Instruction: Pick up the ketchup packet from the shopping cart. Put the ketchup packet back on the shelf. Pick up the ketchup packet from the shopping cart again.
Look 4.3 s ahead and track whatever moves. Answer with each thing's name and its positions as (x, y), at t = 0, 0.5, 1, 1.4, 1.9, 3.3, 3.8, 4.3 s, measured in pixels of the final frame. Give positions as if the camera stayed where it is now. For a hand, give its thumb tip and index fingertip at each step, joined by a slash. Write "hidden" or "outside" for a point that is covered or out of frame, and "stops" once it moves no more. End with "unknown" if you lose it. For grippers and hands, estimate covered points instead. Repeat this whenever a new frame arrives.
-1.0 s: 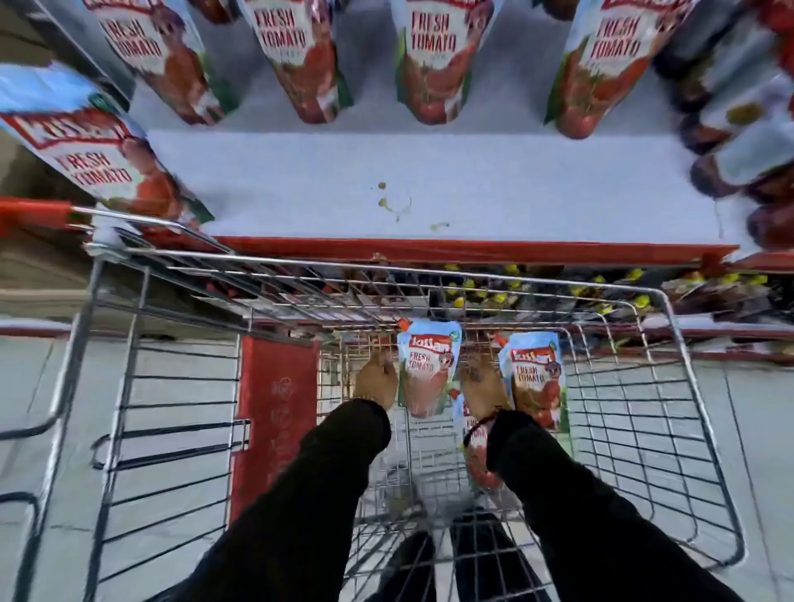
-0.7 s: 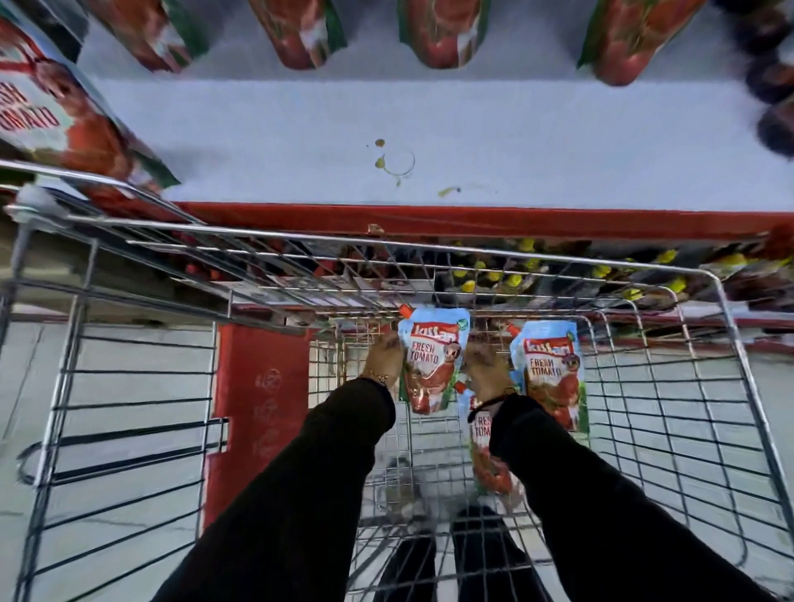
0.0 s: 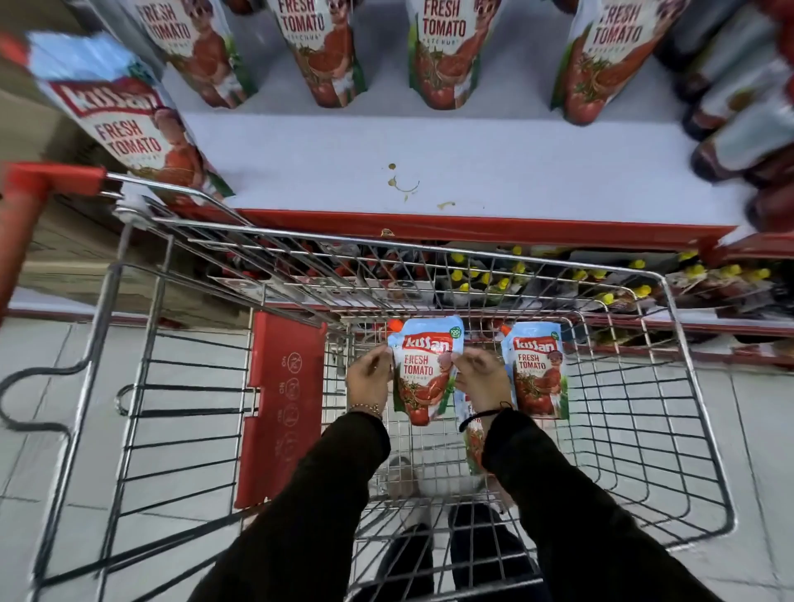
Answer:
Kissan ketchup pouch: (424, 367) (405, 338) (331, 173) (310, 126) (310, 151) (292, 157) stops
Kissan ketchup pouch: (473, 434) (473, 434) (473, 434) (473, 434) (473, 434) (493, 421) (490, 418) (486, 416)
left hand: (388, 355)/(393, 356) (353, 326)/(359, 319) (230, 130)/(245, 118) (218, 88)/(239, 94) (231, 129)/(246, 130) (457, 408)/(456, 404) (453, 414)/(458, 417) (455, 415)/(457, 414)
right hand: (450, 355)/(451, 359) (441, 328)/(439, 323) (374, 133)/(378, 130) (335, 83)/(336, 68) (335, 127)/(346, 128) (520, 408)/(521, 407) (515, 418)/(528, 426) (515, 428)/(497, 433)

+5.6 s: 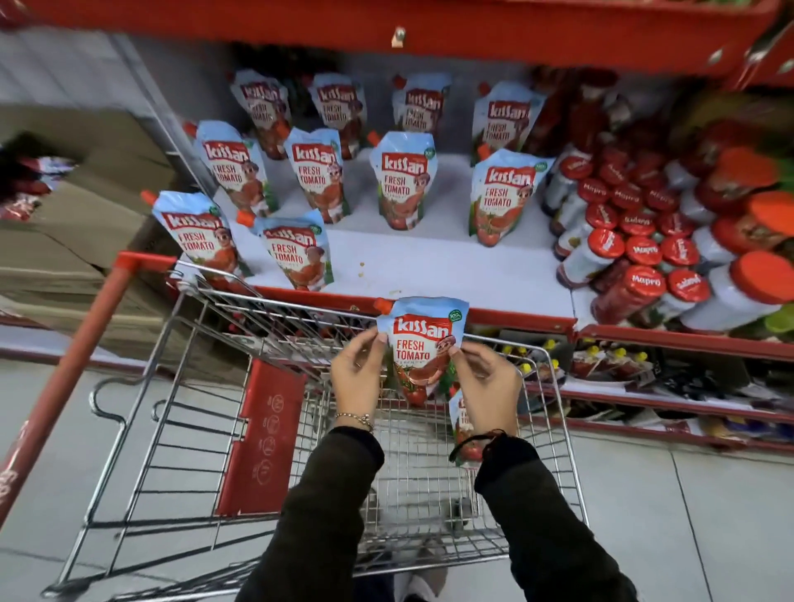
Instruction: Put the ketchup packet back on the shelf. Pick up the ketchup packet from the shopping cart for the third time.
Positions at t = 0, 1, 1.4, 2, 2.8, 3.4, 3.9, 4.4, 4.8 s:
Kissan ketchup pouch: (421, 348) (399, 253) (399, 259) stops
Kissan ketchup pouch: (463, 425) (463, 425) (463, 425) (463, 425) (478, 415) (473, 418) (474, 409) (504, 364) (547, 278)
left hand: (384, 339)/(384, 330) (366, 244)/(367, 242) (365, 252)/(365, 247) (365, 277)/(356, 264) (450, 417)/(448, 414) (451, 421)/(450, 421) (445, 404)/(441, 404) (456, 355)/(456, 346) (483, 272)/(490, 266)
right hand: (453, 352)/(451, 345) (430, 261)/(433, 263) (429, 263)/(431, 264) (439, 294)/(444, 287) (494, 417)/(496, 422) (495, 425)/(494, 431) (499, 419)/(496, 418) (526, 372)/(524, 368) (560, 291)/(560, 289)

